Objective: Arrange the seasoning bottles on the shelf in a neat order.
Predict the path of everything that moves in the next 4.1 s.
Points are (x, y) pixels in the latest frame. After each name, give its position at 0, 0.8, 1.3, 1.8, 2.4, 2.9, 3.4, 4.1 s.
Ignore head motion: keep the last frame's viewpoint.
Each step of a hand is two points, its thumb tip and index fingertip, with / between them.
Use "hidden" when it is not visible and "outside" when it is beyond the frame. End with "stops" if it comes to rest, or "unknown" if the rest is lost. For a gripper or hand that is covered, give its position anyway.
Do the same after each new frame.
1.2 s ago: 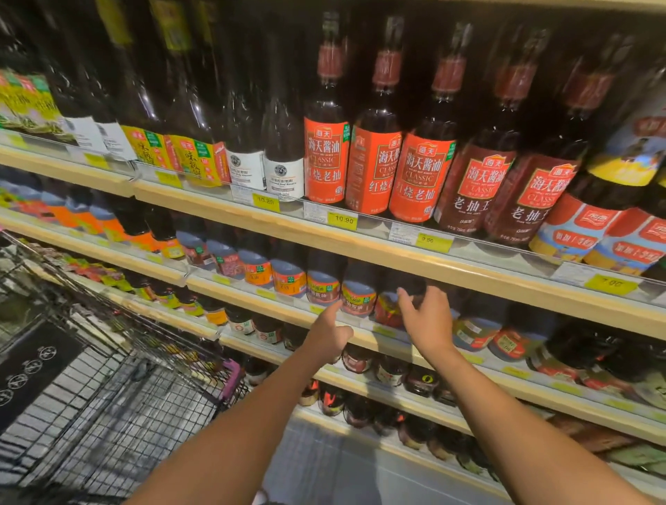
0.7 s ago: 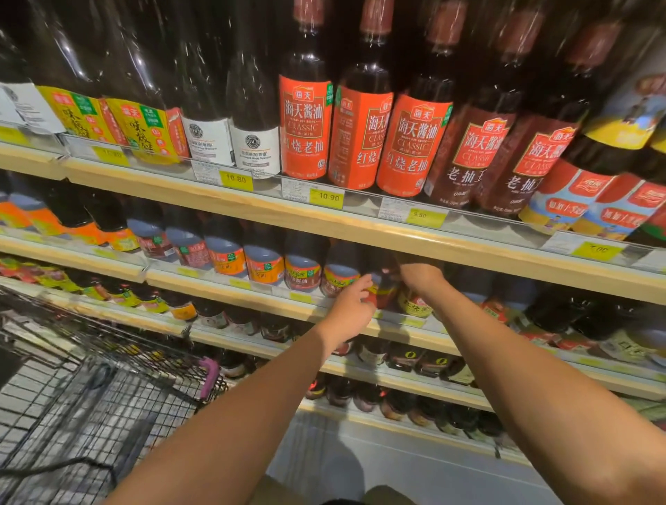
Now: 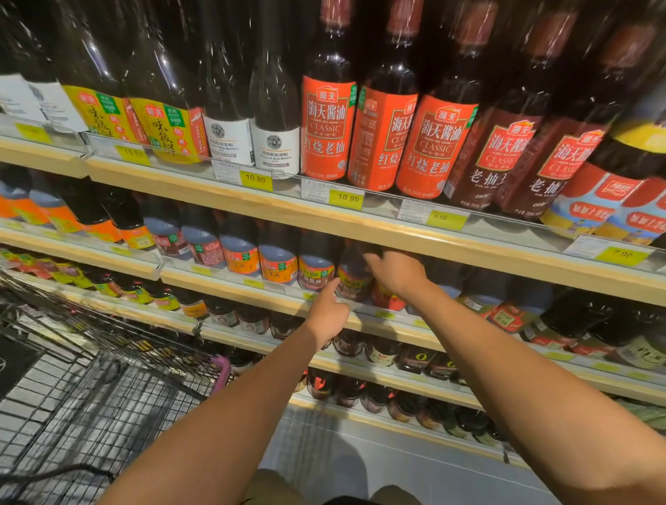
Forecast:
dark sauce bottle with yellow-topped pink label: (355, 275) (352, 274) (341, 267) stops
dark sauce bottle with yellow-topped pink label: (316, 263) (316, 263) (312, 263) (313, 264) (304, 259) (295, 254) stops
dark sauce bottle with orange label: (278, 257) (278, 257) (278, 257) (278, 257) (268, 254) (268, 254) (234, 249) (234, 249)
left hand: (343, 307)/(339, 277) (338, 309)/(337, 279) (308, 303)/(298, 270) (304, 301)/(301, 267) (258, 295)/(255, 266) (263, 291)/(261, 255) (236, 283)/(230, 258) (197, 273)/(185, 248)
right hand: (365, 250)/(373, 268) (358, 260)/(360, 262) (321, 246)/(317, 260) (315, 254)/(318, 258) (277, 231)/(287, 255) (279, 246)/(280, 251) (238, 228)/(256, 246) (185, 217)/(184, 234)

